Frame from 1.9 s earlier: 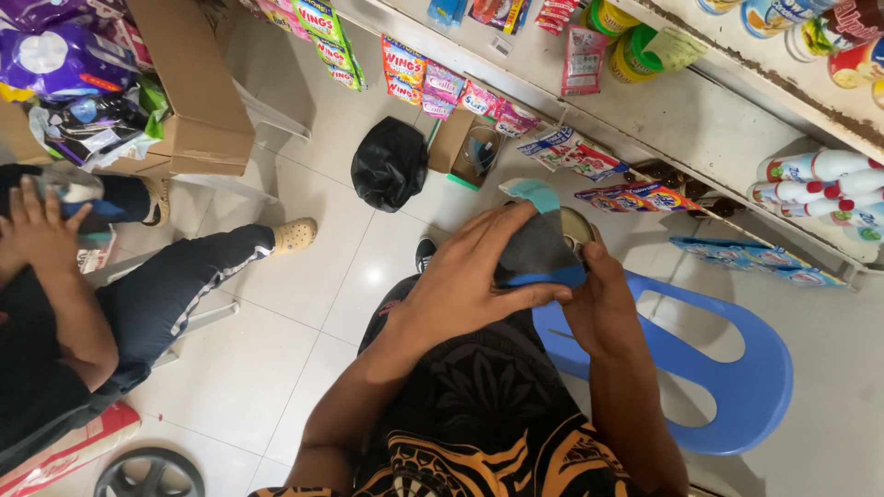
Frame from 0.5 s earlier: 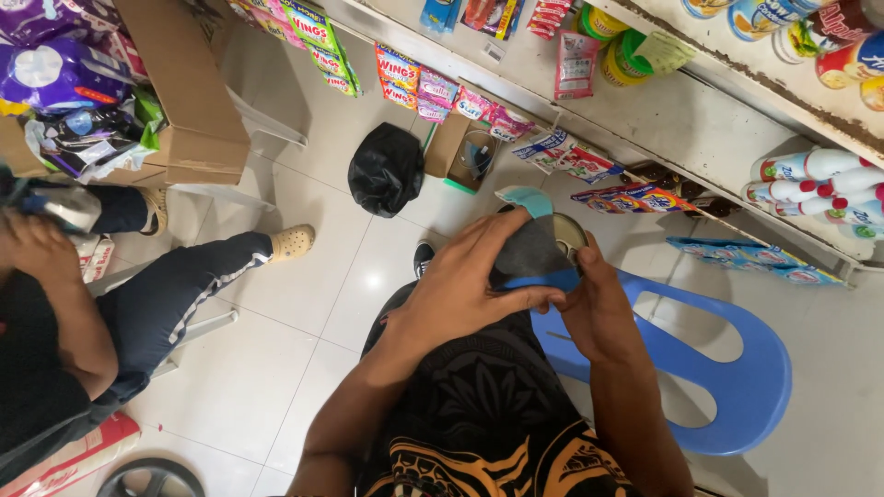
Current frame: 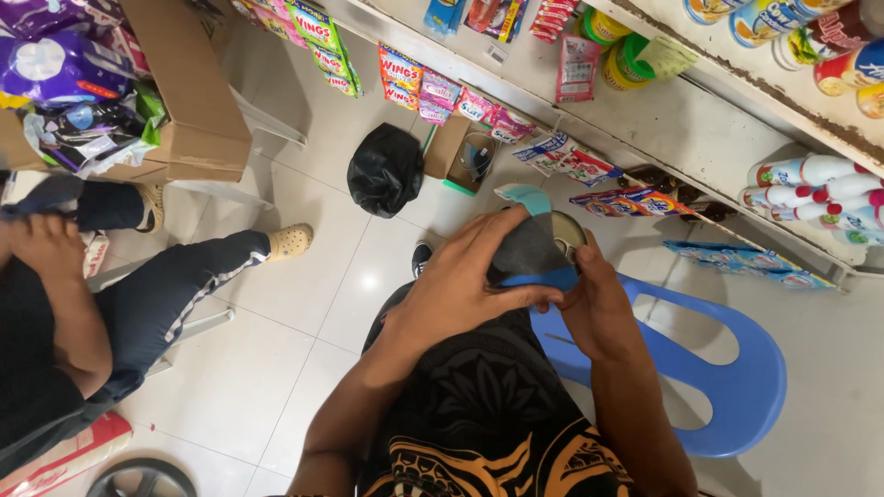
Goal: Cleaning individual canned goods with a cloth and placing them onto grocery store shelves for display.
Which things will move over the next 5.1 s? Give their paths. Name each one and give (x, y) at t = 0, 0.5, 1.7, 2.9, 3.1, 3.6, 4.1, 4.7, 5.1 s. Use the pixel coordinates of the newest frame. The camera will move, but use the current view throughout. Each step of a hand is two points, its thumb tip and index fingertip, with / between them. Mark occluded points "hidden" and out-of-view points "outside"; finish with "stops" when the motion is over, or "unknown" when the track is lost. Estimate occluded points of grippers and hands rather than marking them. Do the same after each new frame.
small tin can with gold pull-tab lid: (566, 237) (561, 238) (551, 234) (541, 240) (540, 238) (545, 239) (555, 242) (544, 237) (535, 234)
grey, blue and teal cloth: (529, 246) (524, 246) (511, 243) (505, 245) (504, 242) (510, 243) (520, 244) (510, 242) (499, 239)
left hand: (550, 298)/(526, 208) (544, 297)/(522, 211) (532, 294)/(508, 207) (545, 301)/(508, 216) (544, 299)/(505, 215) (548, 301)/(510, 212) (559, 304)/(520, 219) (549, 299)/(511, 212) (550, 295)/(511, 199)
right hand: (582, 249)/(553, 224) (577, 248)/(554, 221) (566, 243)/(550, 215) (536, 256)/(530, 226) (536, 252)/(530, 224) (541, 254)/(535, 228) (553, 253)/(544, 230) (550, 254)/(539, 232) (543, 250)/(528, 227)

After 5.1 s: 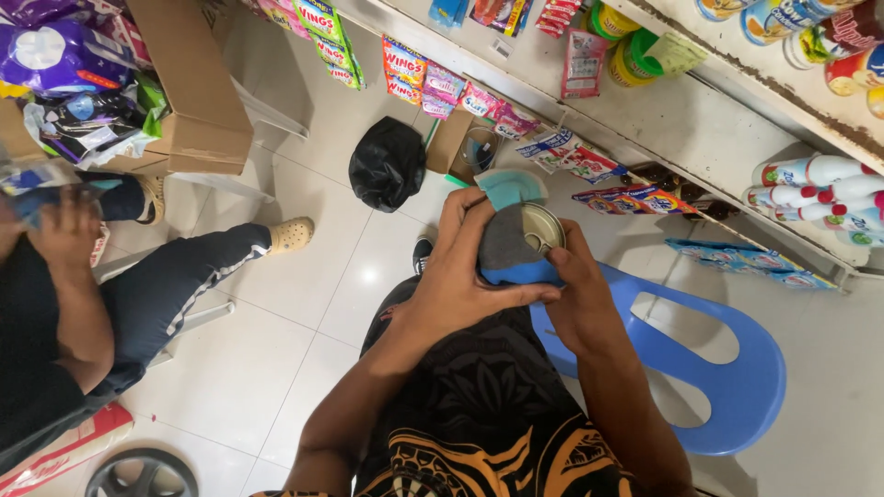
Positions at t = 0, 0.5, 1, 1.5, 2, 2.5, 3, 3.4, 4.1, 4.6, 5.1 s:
small tin can with gold pull-tab lid: (541, 232) (559, 257) (566, 226) (551, 218) (537, 257) (541, 257) (538, 256) (538, 255) (535, 256) (541, 259) (551, 265)
grey, blue and teal cloth: (506, 237) (526, 250) (542, 211) (520, 201) (515, 234) (516, 241) (513, 242) (511, 244) (505, 246) (514, 248) (511, 238)
left hand: (557, 295)/(518, 197) (505, 322)/(535, 217) (544, 254)/(546, 170) (514, 241)/(520, 158) (499, 261)/(517, 207) (505, 265)/(528, 219) (500, 261)/(523, 232) (499, 260)/(520, 233) (491, 259)/(518, 235) (502, 262)/(527, 236) (492, 273)/(524, 216)
right hand: (549, 249)/(534, 225) (554, 274)/(554, 218) (563, 239)/(546, 194) (546, 237)/(532, 182) (535, 267)/(528, 218) (533, 270)/(526, 216) (526, 269)/(522, 218) (531, 270)/(525, 221) (524, 268)/(518, 221) (532, 268)/(524, 224) (564, 269)/(545, 210)

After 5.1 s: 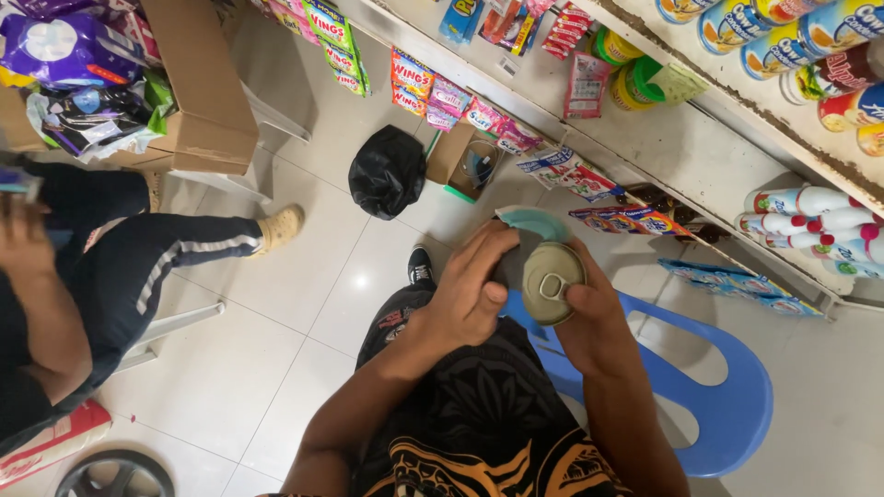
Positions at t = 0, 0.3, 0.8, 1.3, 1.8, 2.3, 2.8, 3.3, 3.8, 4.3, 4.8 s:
small tin can with gold pull-tab lid: (552, 282) (539, 268) (548, 278) (541, 285) (543, 271) (543, 271) (542, 269) (539, 267) (544, 266) (546, 268) (547, 282)
left hand: (497, 287)/(529, 232) (497, 301)/(522, 237) (503, 300)/(538, 231) (508, 319)/(538, 247) (510, 285)/(537, 235) (511, 286)/(536, 237) (509, 283)/(535, 239) (502, 277)/(529, 233) (513, 273)/(535, 233) (513, 274)/(540, 238) (487, 283)/(532, 232)
right hand: (565, 286)/(547, 227) (541, 286)/(542, 226) (558, 293)/(550, 229) (547, 296)/(545, 235) (551, 285)/(541, 235) (553, 285)/(539, 236) (551, 285)/(539, 234) (548, 281)/(537, 232) (549, 281)/(538, 238) (548, 284)/(537, 241) (569, 288)/(548, 234)

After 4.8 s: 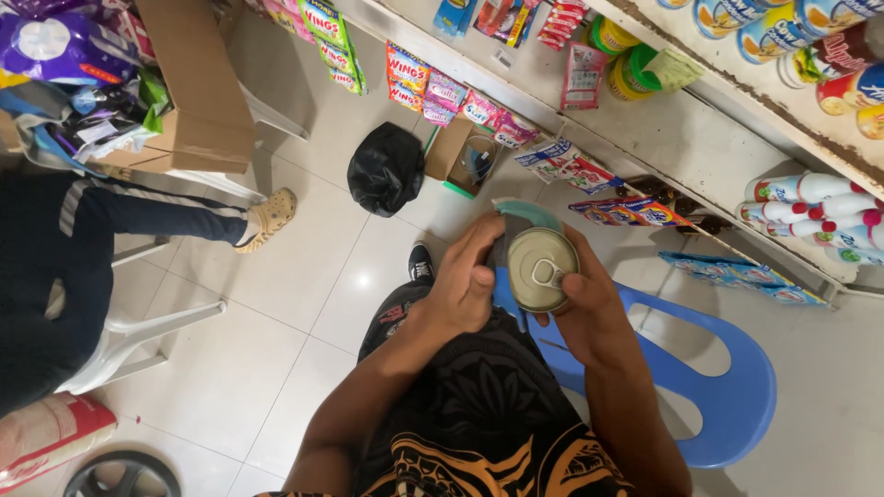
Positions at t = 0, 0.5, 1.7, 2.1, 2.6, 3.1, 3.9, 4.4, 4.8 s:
small tin can with gold pull-tab lid: (543, 269) (539, 269) (537, 266) (538, 268) (542, 269) (540, 265) (540, 265) (536, 262) (528, 246)
left hand: (480, 268)/(525, 218) (487, 263)/(529, 226) (488, 253)/(530, 220) (490, 257)/(529, 231) (497, 257)/(536, 228) (496, 252)/(531, 223) (493, 252)/(534, 224) (494, 255)/(530, 219) (484, 246)/(519, 207)
right hand: (565, 273)/(544, 221) (565, 274)/(542, 226) (559, 269)/(537, 228) (560, 271)/(539, 231) (565, 274)/(544, 235) (559, 270)/(539, 232) (557, 268)/(537, 230) (551, 267)/(533, 228) (536, 264)/(525, 230)

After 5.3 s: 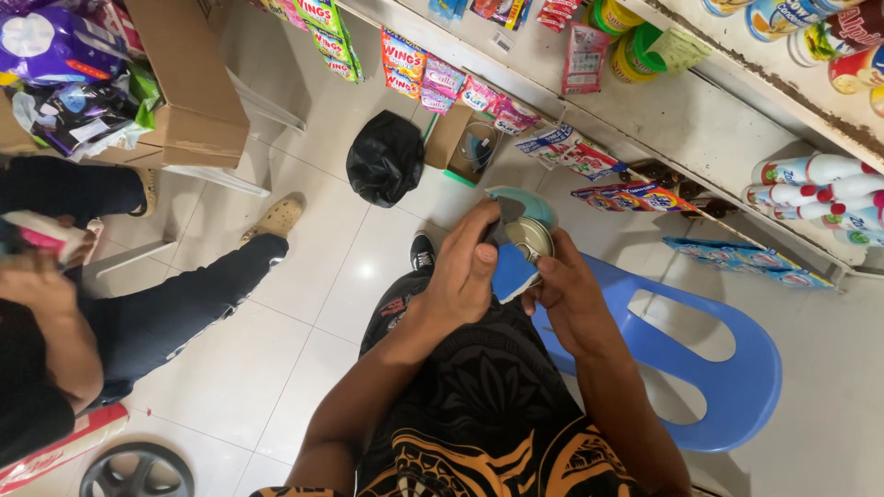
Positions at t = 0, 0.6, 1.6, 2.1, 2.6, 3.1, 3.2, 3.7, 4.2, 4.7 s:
small tin can with gold pull-tab lid: (529, 242) (532, 243) (530, 243) (531, 242) (530, 242) (535, 245) (540, 257) (534, 256) (527, 248) (525, 258)
left hand: (488, 241)/(516, 201) (493, 243)/(524, 209) (495, 244)/(514, 205) (496, 243)/(516, 204) (497, 242)/(513, 203) (486, 245)/(515, 207) (484, 246)/(517, 207) (491, 247)/(522, 209) (481, 243)/(514, 206) (470, 245)/(511, 224)
right hand: (536, 259)/(527, 225) (540, 261)/(530, 225) (537, 259)/(528, 225) (538, 259)/(529, 224) (537, 260)/(528, 225) (544, 260)/(530, 229) (556, 265)/(537, 226) (544, 261)/(534, 215) (534, 256)/(523, 214) (527, 267)/(522, 219)

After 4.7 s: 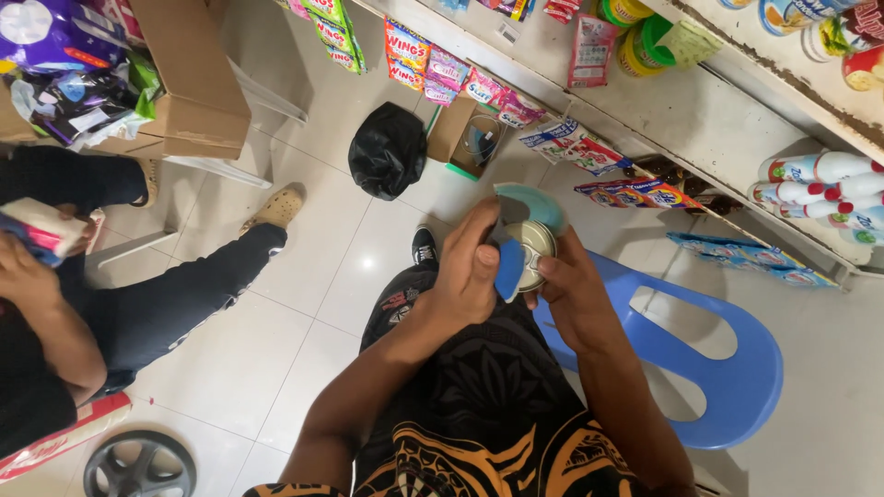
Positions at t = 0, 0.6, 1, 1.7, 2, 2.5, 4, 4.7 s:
small tin can with gold pull-tab lid: (533, 253) (539, 250) (542, 241) (541, 235) (547, 240) hidden (552, 234) (547, 233)
grey, blue and teal cloth: (511, 235) (506, 231) (518, 252) (523, 234) (530, 234) (541, 234) (534, 234) (526, 234)
left hand: (480, 238)/(522, 217) (483, 271)/(524, 207) (513, 247)/(526, 209) (514, 233)/(522, 224) (518, 234)/(526, 240) (510, 276)/(548, 240) (502, 229)/(542, 201) (504, 226)/(534, 199)
right hand: (536, 261)/(531, 212) (556, 258)/(553, 202) (549, 252)/(543, 217) (544, 245)/(534, 214) (550, 247)/(536, 219) (552, 252)/(541, 221) (562, 243)/(548, 219) (556, 242)/(542, 218)

